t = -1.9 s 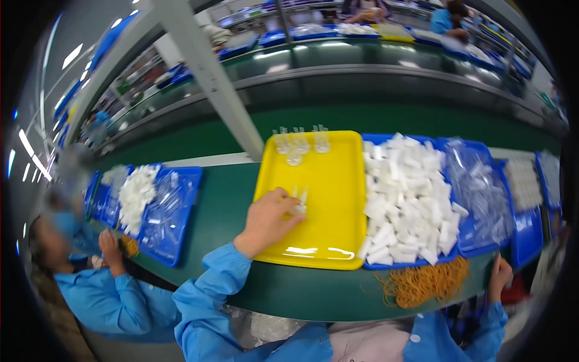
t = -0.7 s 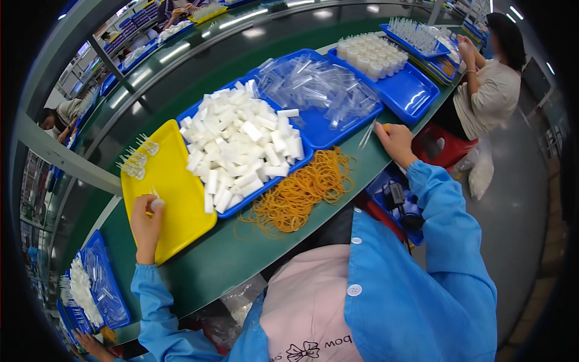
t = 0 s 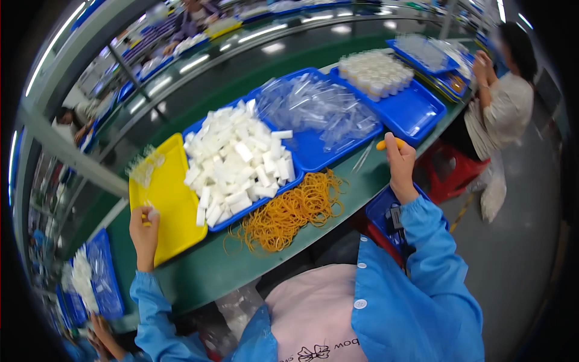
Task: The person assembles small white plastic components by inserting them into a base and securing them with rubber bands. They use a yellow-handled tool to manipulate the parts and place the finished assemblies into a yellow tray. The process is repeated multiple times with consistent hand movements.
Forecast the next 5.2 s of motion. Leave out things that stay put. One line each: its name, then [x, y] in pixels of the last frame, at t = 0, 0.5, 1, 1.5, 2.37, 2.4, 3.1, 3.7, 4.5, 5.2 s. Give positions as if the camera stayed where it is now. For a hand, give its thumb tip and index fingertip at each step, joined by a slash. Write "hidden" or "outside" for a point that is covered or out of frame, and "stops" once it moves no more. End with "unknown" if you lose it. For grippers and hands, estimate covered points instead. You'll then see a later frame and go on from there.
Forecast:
white plastic base with prongs: [152, 214] [203, 218] [280, 240] [289, 231] [290, 234] [289, 234] [263, 231] [278, 224] [270, 223] [275, 229]
white foam block: [282, 135] [284, 132] [313, 184] [310, 188] [296, 232] [294, 230] [275, 227] hidden hidden hidden
white foam block: hidden hidden hidden hidden hidden hidden [290, 154] [289, 186] [277, 210] [282, 216]
white foam block: hidden hidden hidden hidden hidden hidden hidden hidden [288, 172] [302, 162]
left hand: [156, 215]/[152, 211] [206, 222]/[198, 212] [273, 255]/[272, 244] [282, 246]/[281, 232] [287, 249]/[284, 234] [286, 250]/[283, 235] [262, 244]/[259, 234] [275, 248]/[277, 226] [266, 232]/[259, 221] [271, 242]/[265, 228]
right hand: [388, 135]/[380, 145] [290, 132]/[289, 125] [319, 172]/[307, 173] [313, 180]/[306, 175] [305, 218]/[295, 207] [305, 218]/[293, 206] [290, 150]/[283, 140] [295, 173]/[286, 166] [293, 175]/[290, 161] [307, 163]/[306, 157]

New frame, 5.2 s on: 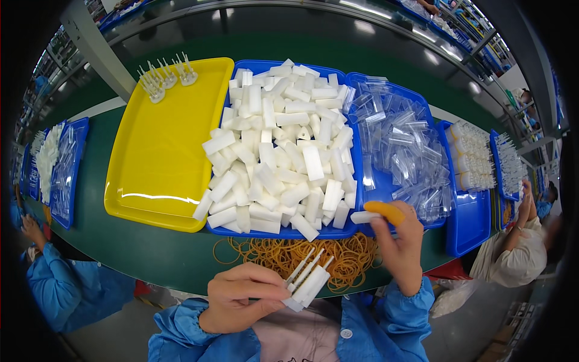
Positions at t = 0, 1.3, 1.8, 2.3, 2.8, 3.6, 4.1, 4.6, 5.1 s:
white plastic base with prongs: [296, 295] [302, 287] [307, 296] [318, 295] [315, 286] [304, 278] [317, 285] [317, 290] [322, 296]
white foam block: [365, 217] [320, 277] [323, 287] hidden hidden hidden hidden hidden hidden
white foam block: [341, 214] [341, 214] [373, 229] [358, 238] [335, 271] [320, 266] [335, 274] [335, 279] [342, 286]
white foam block: hidden hidden hidden hidden hidden [359, 192] [353, 225] [355, 233] [356, 236]
left hand: [281, 302]/[285, 292] [292, 294]/[296, 280] [296, 304]/[305, 297] [299, 308]/[323, 304] [306, 303]/[321, 298] [289, 291]/[306, 280] [301, 301]/[324, 294] [310, 304]/[331, 302] [312, 312]/[333, 310]
right hand: [370, 224]/[372, 214] [353, 219]/[361, 198] [372, 229]/[373, 205] [365, 223]/[349, 215] [348, 258]/[334, 249] [360, 198]/[364, 179] [362, 218]/[354, 198] [366, 221]/[359, 211] [367, 226]/[358, 217]

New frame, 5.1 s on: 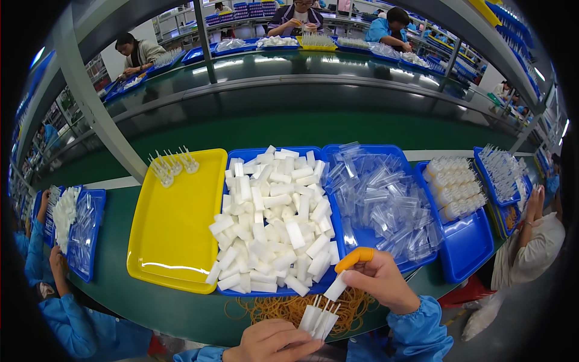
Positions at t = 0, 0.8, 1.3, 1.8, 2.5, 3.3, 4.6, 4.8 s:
white plastic base with prongs: [312, 335] [312, 335] [311, 341] [299, 329] [251, 314] [271, 321] [269, 322] [268, 327]
white foam block: [337, 286] [342, 288] [321, 333] hidden hidden hidden hidden hidden
clear plastic sleeve: hidden hidden hidden hidden [351, 276] [326, 321] [318, 331] [320, 337]
left hand: [306, 349]/[321, 344] [301, 346]/[321, 344] [301, 348]/[303, 337] [291, 334]/[302, 303] [254, 327]/[252, 294] [273, 331]/[277, 303] [291, 338]/[290, 323] [290, 343]/[289, 332]
right hand: [344, 277]/[338, 270] [349, 276]/[342, 270] [328, 330]/[325, 317] [351, 243]/[354, 225] [367, 280]/[359, 262] [327, 335]/[344, 309] [317, 351]/[331, 333] [319, 353]/[333, 335]

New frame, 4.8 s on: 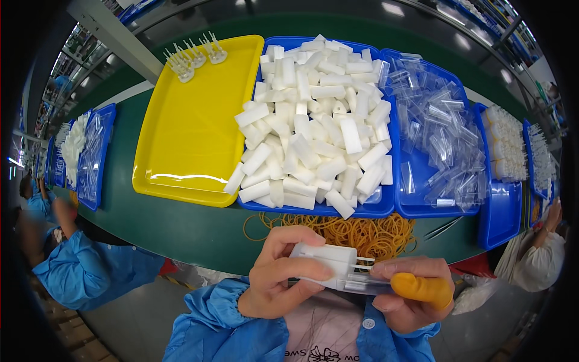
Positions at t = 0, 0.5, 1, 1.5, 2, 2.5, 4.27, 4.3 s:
white plastic base with prongs: [299, 262] [293, 259] [285, 253] [311, 244] [323, 268] [321, 261] [330, 267] [330, 267]
clear plastic sleeve: [366, 284] [362, 278] [346, 287] [382, 252] [361, 270] [352, 267] [401, 250] [401, 250]
left hand: [323, 285]/[327, 272] [320, 277]/[323, 268] [318, 270]/[313, 271] [311, 264]/[310, 224] [327, 289]/[317, 253] [327, 280]/[319, 243] [337, 287]/[330, 253] [337, 287]/[332, 250]
right hand: [360, 306]/[386, 286] [361, 303]/[378, 269] [349, 307]/[362, 302] [388, 259]/[402, 243] [379, 272]/[391, 257] [371, 271]/[378, 250] [405, 257]/[424, 227] [402, 260]/[426, 229]

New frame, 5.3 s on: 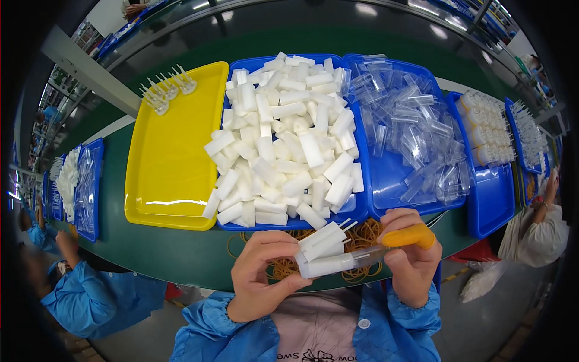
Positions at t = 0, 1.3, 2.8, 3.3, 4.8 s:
white plastic base with prongs: [303, 262] [283, 269] [308, 285] [318, 280] [317, 281]
clear plastic sleeve: [366, 257] [316, 272] hidden hidden hidden
clear plastic sleeve: hidden hidden [380, 265] [378, 267] [355, 277]
left hand: [310, 280]/[297, 249] [284, 285]/[277, 249] [315, 304]/[302, 258] [325, 298]/[335, 275] [320, 298]/[315, 262]
right hand: [381, 255]/[387, 238] [385, 143]/[384, 112] [389, 281]/[405, 251] [384, 270]/[403, 240] [371, 277]/[383, 261]

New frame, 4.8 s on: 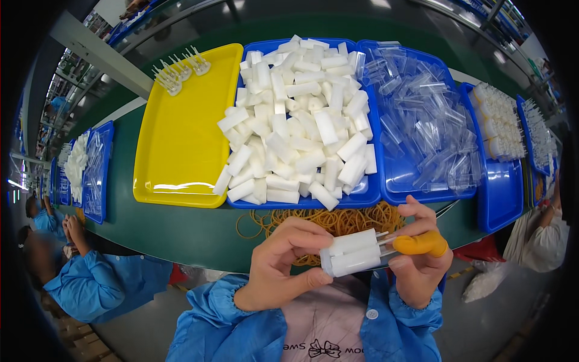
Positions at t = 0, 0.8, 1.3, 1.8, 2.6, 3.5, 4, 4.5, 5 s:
white plastic base with prongs: [328, 261] [313, 243] [305, 239] [318, 256] [327, 260] [316, 235] [311, 241] [323, 257] [310, 241]
clear plastic sleeve: [366, 258] [345, 248] [337, 243] hidden hidden hidden hidden hidden hidden
clear plastic sleeve: hidden hidden [431, 177] [411, 208] [402, 233] [385, 232] [379, 241] [361, 260] [341, 248]
left hand: [330, 279]/[327, 240] [313, 262]/[308, 225] [308, 258]/[301, 220] [321, 271]/[311, 248] [330, 275]/[323, 251] [325, 258]/[318, 221] [315, 258]/[311, 218] [325, 276]/[324, 238] [314, 257]/[310, 222]
right hand: [383, 259]/[395, 243] [400, 155]/[402, 139] [442, 193]/[439, 166] [415, 206]/[417, 171] [397, 247]/[419, 193] [401, 237]/[402, 214] [391, 250]/[401, 237] [376, 260]/[386, 252] [371, 244]/[371, 232]

